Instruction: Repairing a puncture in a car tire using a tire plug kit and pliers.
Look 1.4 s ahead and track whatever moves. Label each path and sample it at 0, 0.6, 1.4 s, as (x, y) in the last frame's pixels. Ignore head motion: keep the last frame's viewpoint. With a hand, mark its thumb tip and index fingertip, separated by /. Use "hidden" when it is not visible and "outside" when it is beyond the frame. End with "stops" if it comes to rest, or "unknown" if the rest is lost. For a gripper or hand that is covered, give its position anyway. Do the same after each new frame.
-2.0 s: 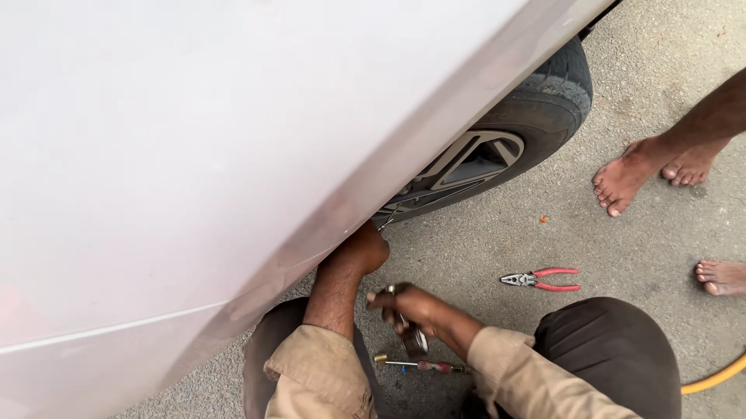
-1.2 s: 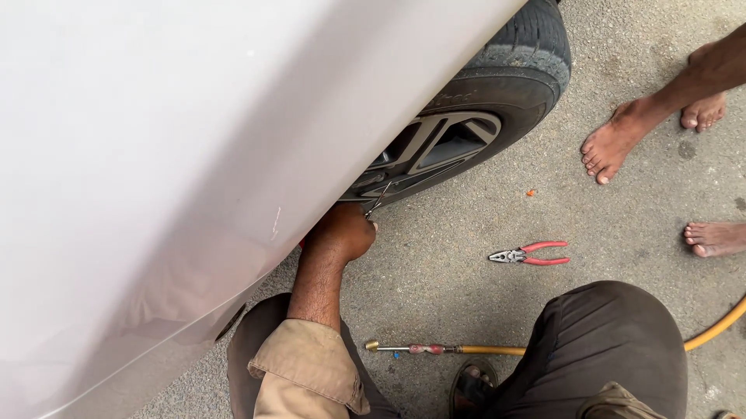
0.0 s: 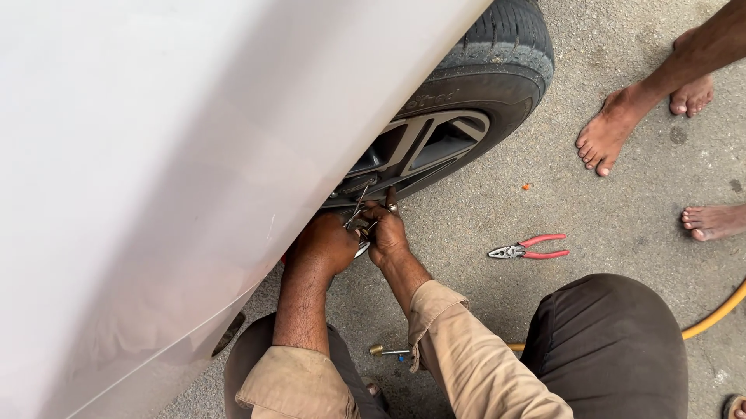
red-handled pliers: (525, 249) (525, 249) (459, 265)
dial tire pressure gauge: (364, 241) (388, 262) (449, 234)
red and black tire plug tools: (351, 218) (362, 220) (368, 258)
left hand: (353, 235)/(341, 232) (363, 234)/(347, 236) (409, 242)/(395, 221)
right hand: (369, 212)/(391, 190) (391, 226)/(394, 213) (436, 242)/(450, 241)

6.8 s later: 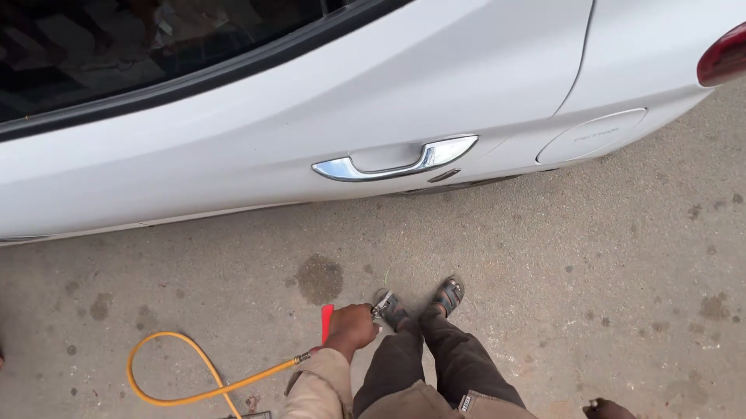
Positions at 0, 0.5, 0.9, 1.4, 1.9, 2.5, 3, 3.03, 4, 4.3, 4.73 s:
red-handled pliers: hidden hidden (379, 253) (341, 224) (334, 210) (338, 202) (346, 198) (346, 198) (381, 252) (380, 245) (376, 247)
dial tire pressure gauge: hidden (463, 307) (400, 265) (359, 254) (348, 243) (350, 235) (376, 229) (377, 231) (401, 277) (400, 270) (397, 272)
red and black tire plug tools: (330, 320) (364, 270) (373, 263) (331, 244) (320, 218) (324, 214) (331, 213) (331, 212) (342, 201) stops
yellow air hose with metal chuck: (305, 356) (348, 296) (320, 291) (298, 262) stops
left hand: (378, 326)/(368, 317) (398, 262)/(395, 259) (381, 234)/(382, 239) (342, 208)/(343, 226) (328, 192)/(332, 198) (330, 185)/(336, 189) (327, 183)/(331, 185) (327, 184)/(331, 185) (321, 183)/(327, 181) stops

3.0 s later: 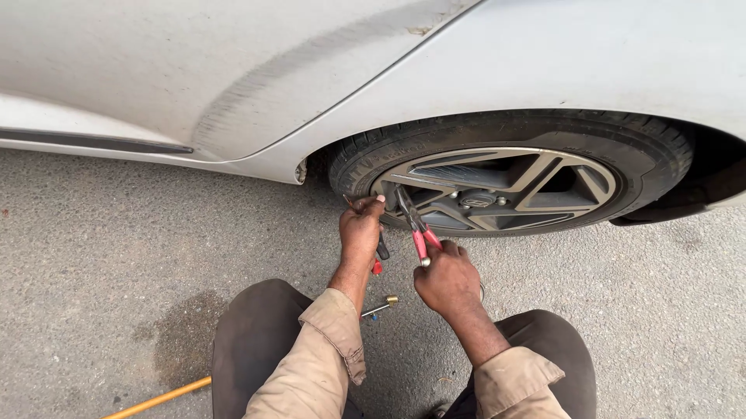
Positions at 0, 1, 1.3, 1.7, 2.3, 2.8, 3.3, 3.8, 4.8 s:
red-handled pliers: (418, 228) (417, 310) (423, 300) (420, 303) (420, 300) (418, 295) (419, 299) (420, 290) (420, 289)
dial tire pressure gauge: (480, 291) (453, 353) (459, 343) (457, 348) (456, 343) (455, 338) (456, 340) (451, 337) (450, 333)
red and black tire plug tools: (380, 247) (398, 231) (401, 226) (399, 225) (399, 223) (400, 219) (401, 225) (403, 228) (408, 224)
left hand: (382, 199)/(384, 201) (365, 196)/(375, 193) (369, 191)/(380, 191) (367, 193)/(376, 193) (370, 191)/(377, 190) (375, 188)/(379, 187) (374, 190)/(381, 188) (379, 191)/(385, 189) (376, 191)/(389, 190)
right hand: (425, 269)/(432, 250) (416, 326)/(424, 328) (424, 322)/(434, 324) (424, 324)/(432, 325) (423, 320)/(430, 321) (421, 315)/(429, 317) (421, 316)/(429, 318) (416, 310)/(425, 314) (413, 305)/(421, 306)

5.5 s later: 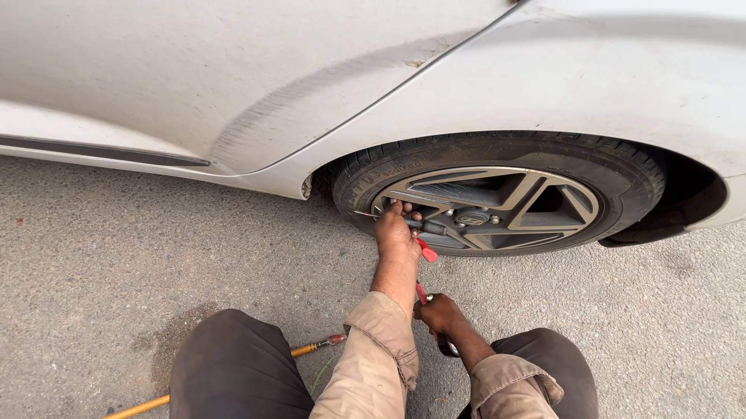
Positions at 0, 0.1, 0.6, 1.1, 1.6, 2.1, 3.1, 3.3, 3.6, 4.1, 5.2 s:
red-handled pliers: (422, 297) (422, 296) (403, 275) (348, 311) (347, 290) (338, 289) (374, 288) (366, 287) (372, 284) (372, 296) (384, 299)
dial tire pressure gauge: (448, 346) (446, 344) (433, 332) (385, 279) (380, 234) (377, 224) hidden hidden hidden (404, 278) (429, 267)
red and black tire plug tools: (422, 234) (423, 235) (361, 290) (339, 321) (341, 307) (332, 305) (370, 279) (380, 275) (381, 273) (367, 272) (395, 281)
left hand: (396, 199)/(401, 199) (396, 200)/(404, 198) (366, 240)/(373, 254) (349, 272)/(351, 281) (353, 249)/(353, 258) (342, 249)/(342, 255) (373, 252)/(375, 249) (377, 248)/(379, 245) (377, 246)/(380, 243) (371, 255)/(375, 252) (385, 256)/(400, 249)
right hand: (414, 311)/(425, 318) (412, 308)/(424, 315) (397, 296)/(409, 300) (400, 242)/(393, 248) (407, 199)/(402, 199) (411, 195)/(407, 194) (524, 410)/(460, 402) unknown

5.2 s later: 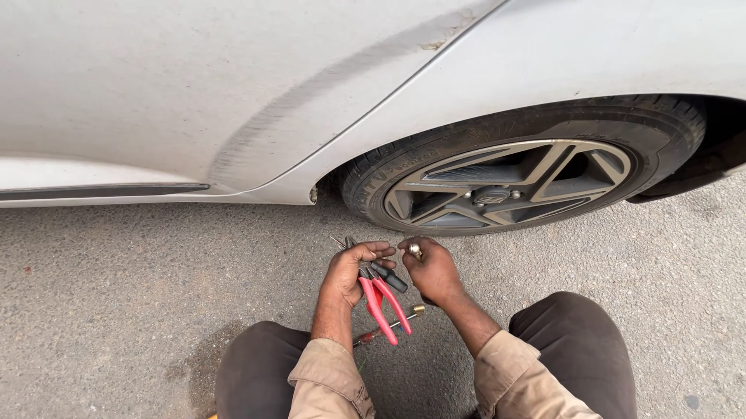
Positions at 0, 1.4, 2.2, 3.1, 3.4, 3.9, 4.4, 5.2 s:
red-handled pliers: (378, 297) (375, 295) (375, 294) (370, 298) (370, 296) (370, 297) (370, 297) (284, 290)
dial tire pressure gauge: (417, 256) (406, 233) (401, 233) (396, 238) (397, 235) (398, 234) (398, 237) (415, 235)
red and black tire plug tools: (386, 277) (381, 278) (382, 277) (376, 283) (377, 283) (376, 283) (375, 284) (272, 235)
left hand: (370, 254)/(385, 244) (365, 254)/(372, 242) (366, 253)/(373, 243) (361, 257)/(367, 246) (361, 255)/(366, 246) (359, 254)/(365, 246) (358, 256)/(364, 247) (282, 234)/(276, 229)
right hand: (404, 255)/(403, 244) (411, 191)/(417, 188) (424, 184)/(412, 188) (417, 186)/(405, 193) (415, 188)/(408, 190) (416, 187)/(408, 191) (418, 185)/(407, 189) (433, 184)/(424, 186)

